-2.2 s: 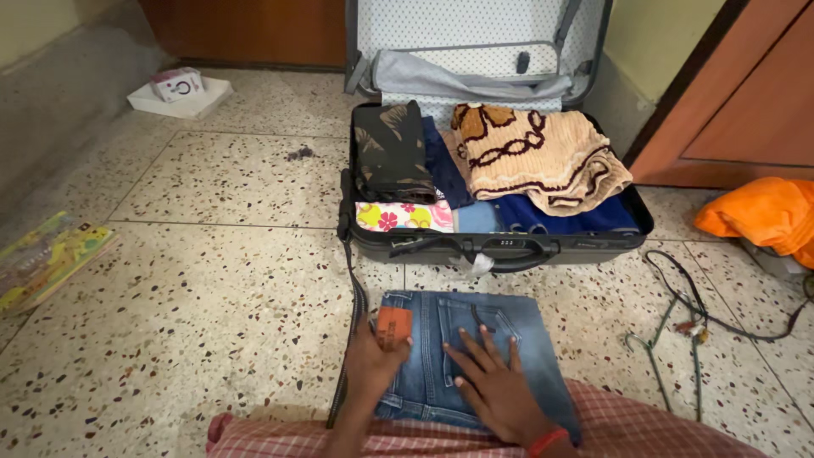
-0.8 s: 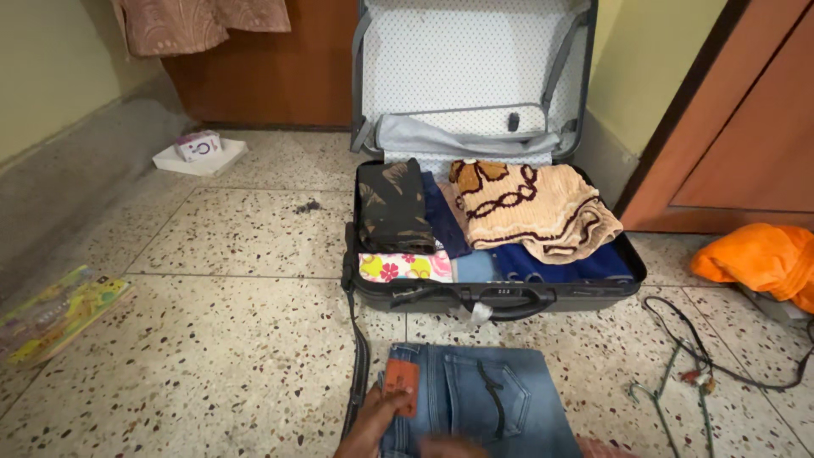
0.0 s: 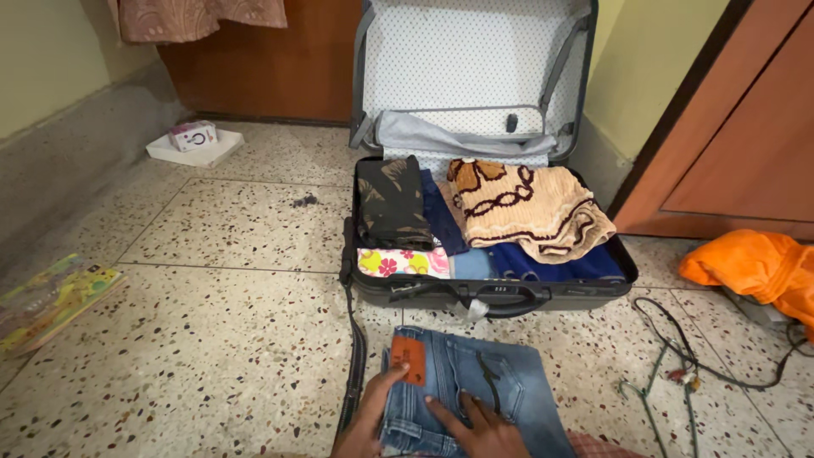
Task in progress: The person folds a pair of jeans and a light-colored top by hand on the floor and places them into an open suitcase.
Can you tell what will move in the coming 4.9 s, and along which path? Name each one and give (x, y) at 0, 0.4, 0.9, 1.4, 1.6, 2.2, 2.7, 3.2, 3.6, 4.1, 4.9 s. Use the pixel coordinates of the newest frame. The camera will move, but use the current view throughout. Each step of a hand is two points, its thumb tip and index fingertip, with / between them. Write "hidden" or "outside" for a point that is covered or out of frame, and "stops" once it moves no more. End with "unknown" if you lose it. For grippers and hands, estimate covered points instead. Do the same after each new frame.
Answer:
blue jeans: (468, 394) (427, 363) (460, 355) (471, 367) (459, 361) (459, 360) (476, 353) (480, 338) (503, 346) (505, 351) (505, 367)
left hand: (406, 361)/(421, 372) (380, 360)/(399, 348) (409, 362)/(397, 354) (432, 390)/(416, 371) (418, 399)/(421, 353) (416, 394)/(428, 367) (432, 396)/(413, 358) (441, 351)/(410, 321) (465, 369)/(438, 339) (473, 359)/(436, 335) (459, 372)/(422, 347)
right hand: (443, 436)/(433, 397) (451, 427)/(443, 350) (487, 345)/(503, 318) (544, 335)/(507, 339) (528, 314)/(518, 311) (526, 328)/(548, 299) (517, 325)/(518, 313) (559, 303)/(522, 303) (520, 314)/(556, 302) (514, 322)/(561, 312) (658, 303)/(521, 299)

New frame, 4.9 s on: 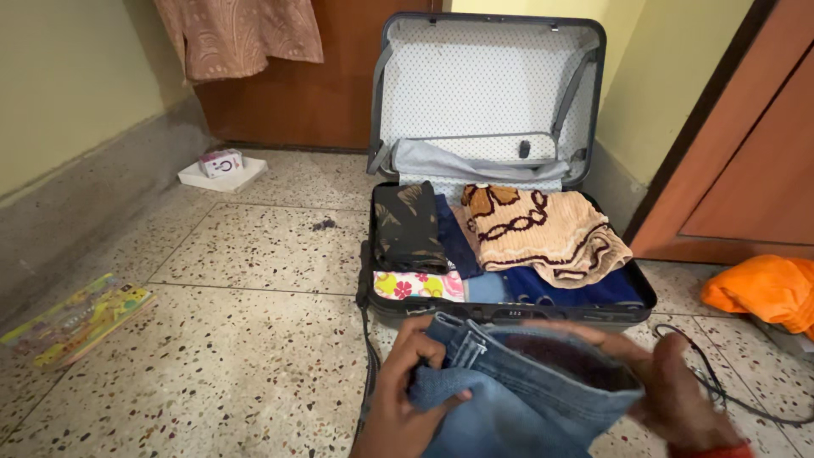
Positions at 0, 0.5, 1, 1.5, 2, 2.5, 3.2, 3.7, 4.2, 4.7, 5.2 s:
blue jeans: (519, 392) (489, 406) (509, 405) (491, 397) (496, 396) (560, 356) (499, 390) (505, 378) (510, 310) (570, 241) (564, 240)
left hand: (473, 395)/(437, 369) (500, 401)/(473, 376) (490, 394)/(485, 377) (479, 380)/(458, 365) (536, 388)/(477, 319) (444, 370)/(443, 374) (422, 369)/(418, 364) (419, 361)/(425, 366) (439, 354)/(439, 322) (503, 273)/(485, 249) (514, 258)/(499, 240)
right hand: (672, 333)/(535, 324) (496, 368)/(495, 342) (524, 321)/(506, 369) (525, 449)/(489, 359) (504, 404)/(499, 368) (622, 279)/(614, 310) (574, 354)/(569, 366) (565, 378)/(575, 379) (583, 357)/(580, 325) (629, 264)/(616, 268) (613, 259)/(609, 259)

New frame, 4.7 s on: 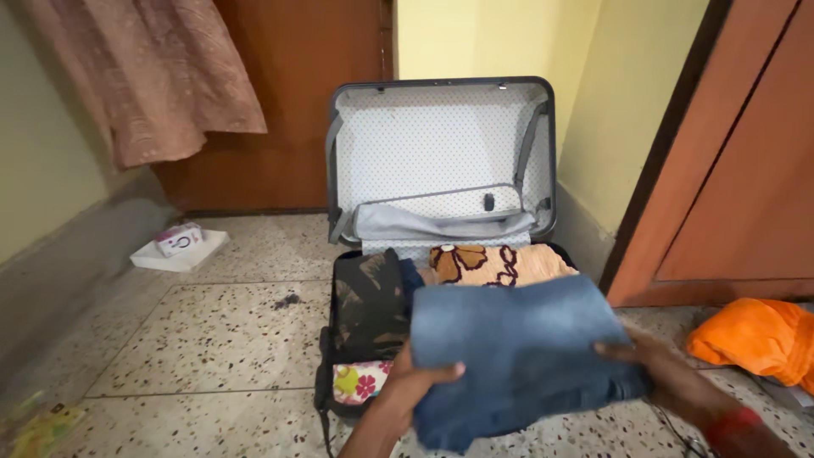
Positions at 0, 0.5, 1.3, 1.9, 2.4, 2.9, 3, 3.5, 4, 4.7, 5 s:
blue jeans: (519, 354) (524, 326) (542, 322) stops
left hand: (459, 373)/(441, 338) (478, 337)/(462, 315) (503, 333)/(469, 311) (537, 315)/(520, 280) (534, 339)/(508, 292) (536, 352)/(512, 292) (528, 347)/(512, 289) (517, 312)/(502, 286) (526, 328)/(512, 298) (574, 377)/(554, 360) (607, 436)/(590, 383)
right hand: (600, 347)/(589, 346) (587, 323)/(585, 321) (608, 329)/(593, 311) (574, 314)/(569, 290) (548, 343)/(548, 303) (546, 344)/(548, 303) (544, 333)/(545, 297) (515, 310)/(512, 287) (526, 326)/(525, 299) (578, 377)/(575, 356) (603, 417)/(596, 375)

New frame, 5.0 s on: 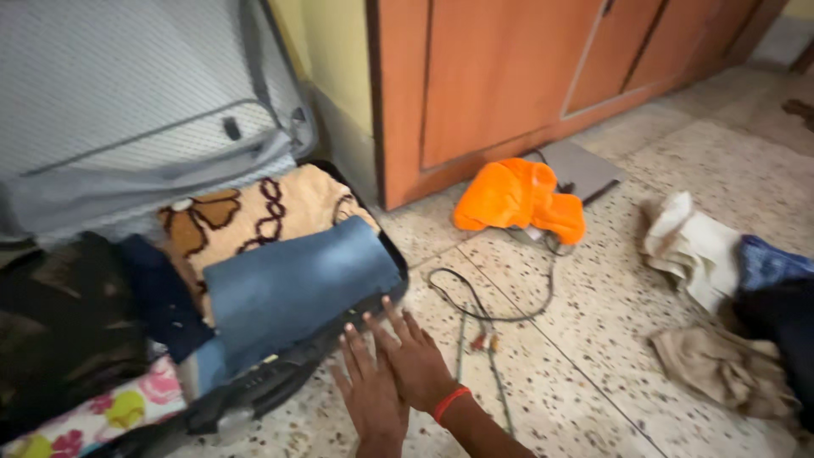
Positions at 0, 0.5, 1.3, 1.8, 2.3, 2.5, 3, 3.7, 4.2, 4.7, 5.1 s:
beige dotted shirt: (722, 369) (722, 369) outside outside outside outside outside outside outside outside outside
left hand: (396, 375)/(372, 327) (471, 419)/(450, 372) outside/(546, 413) (606, 445)/(549, 381) outside outside outside outside outside outside outside
right hand: (384, 363)/(373, 319) (478, 396)/(466, 372) (764, 381)/(770, 384) outside/(794, 262) (770, 327)/(738, 321) (633, 398)/(628, 379) outside/(549, 430) outside outside outside outside

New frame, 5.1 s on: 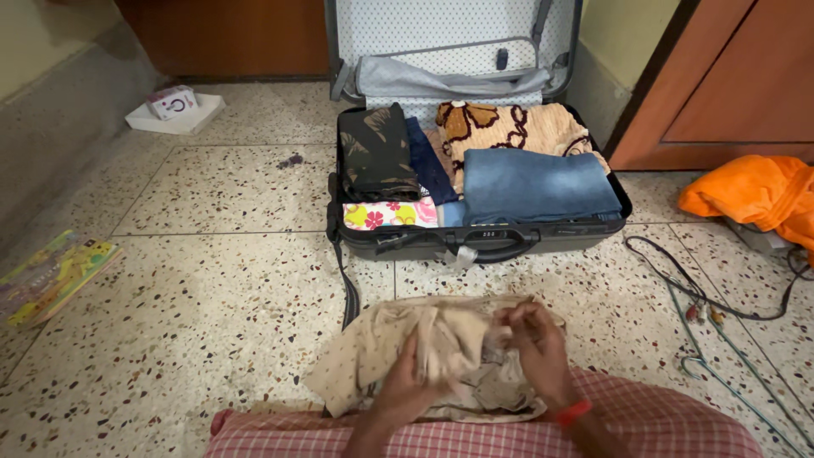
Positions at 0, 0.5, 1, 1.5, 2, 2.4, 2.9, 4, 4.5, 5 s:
beige dotted shirt: (435, 354) (432, 349) (459, 357) (420, 333) (446, 324) (438, 324) (419, 342) (462, 324) (389, 352) (369, 350)
left hand: (453, 384)/(420, 329) (372, 325)/(395, 316) (459, 401)/(454, 396) (435, 391)/(433, 347) (345, 329)/(346, 324) (378, 335)/(378, 320) (333, 333)/(325, 309) (315, 332)/(290, 318) (339, 325)/(340, 308) (322, 325)/(316, 304)
right hand: (509, 320)/(503, 313) (475, 368)/(480, 326) (463, 338)/(459, 319) (477, 344)/(478, 332) (544, 306)/(518, 310) (470, 376)/(467, 330) (487, 381)/(495, 335) (602, 292)/(620, 276) (489, 363)/(490, 302) (504, 312)/(485, 324)

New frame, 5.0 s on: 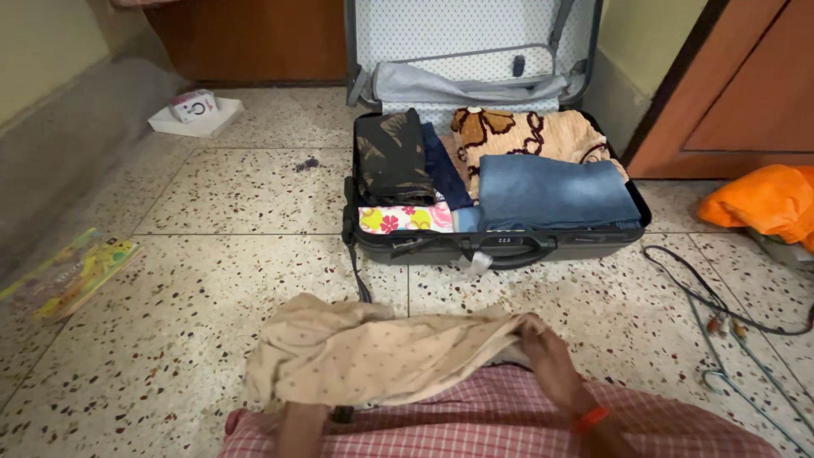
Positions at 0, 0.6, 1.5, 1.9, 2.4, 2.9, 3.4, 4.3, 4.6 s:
beige dotted shirt: (388, 356) (457, 362) (454, 352) (450, 351) (454, 339) (459, 331) (451, 335) (454, 362) (449, 358)
left hand: (342, 330)/(335, 309) (337, 351)/(308, 334) (352, 377)/(331, 341) (338, 320)/(327, 309) (292, 322)/(286, 311) (370, 360)/(348, 341) (266, 321)/(247, 322) (369, 302)/(361, 269) (392, 308)/(378, 281)
right hand: (525, 321)/(504, 333) (606, 301)/(598, 292) (550, 364)/(560, 350) (539, 369)/(555, 349) (609, 305)/(593, 302) (570, 320)/(577, 308) (641, 306)/(656, 292) (553, 305)/(550, 293) (535, 299)/(542, 266)

